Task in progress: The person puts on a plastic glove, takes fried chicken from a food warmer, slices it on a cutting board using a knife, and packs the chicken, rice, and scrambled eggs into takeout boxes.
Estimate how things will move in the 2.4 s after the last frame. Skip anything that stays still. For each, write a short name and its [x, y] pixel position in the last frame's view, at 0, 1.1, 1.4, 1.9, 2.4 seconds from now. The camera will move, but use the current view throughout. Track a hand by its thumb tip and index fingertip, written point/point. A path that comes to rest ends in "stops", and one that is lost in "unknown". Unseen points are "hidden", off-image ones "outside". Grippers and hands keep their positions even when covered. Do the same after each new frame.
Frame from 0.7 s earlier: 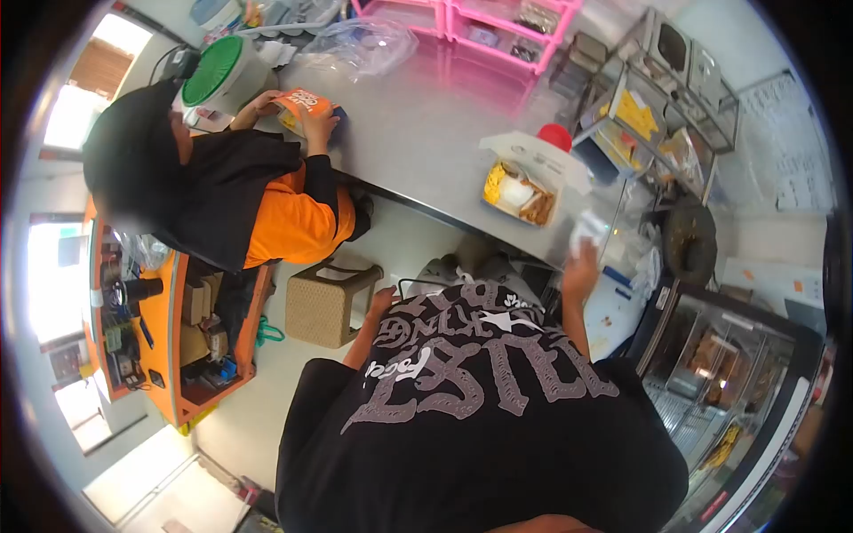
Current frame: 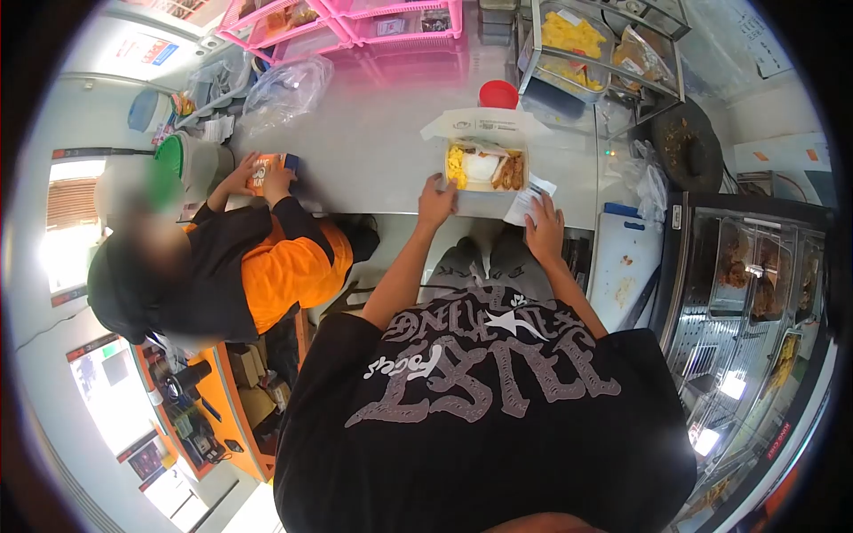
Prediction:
open takeout box with chicken, rice and eggs: [485, 168] [347, 161] [347, 161] [347, 161] hidden
white paper order slip: [529, 201] [392, 162] [389, 161] [389, 161] hidden
left hand: [451, 184]/[442, 178] [399, 282]/[405, 279] [437, 263]/[426, 245] [367, 318]/[377, 280] [461, 497]/[442, 483]
right hand: [525, 217]/[532, 198] [407, 180]/[401, 169] [444, 281]/[437, 276] [415, 388]/[373, 378] [456, 458]/[440, 467]

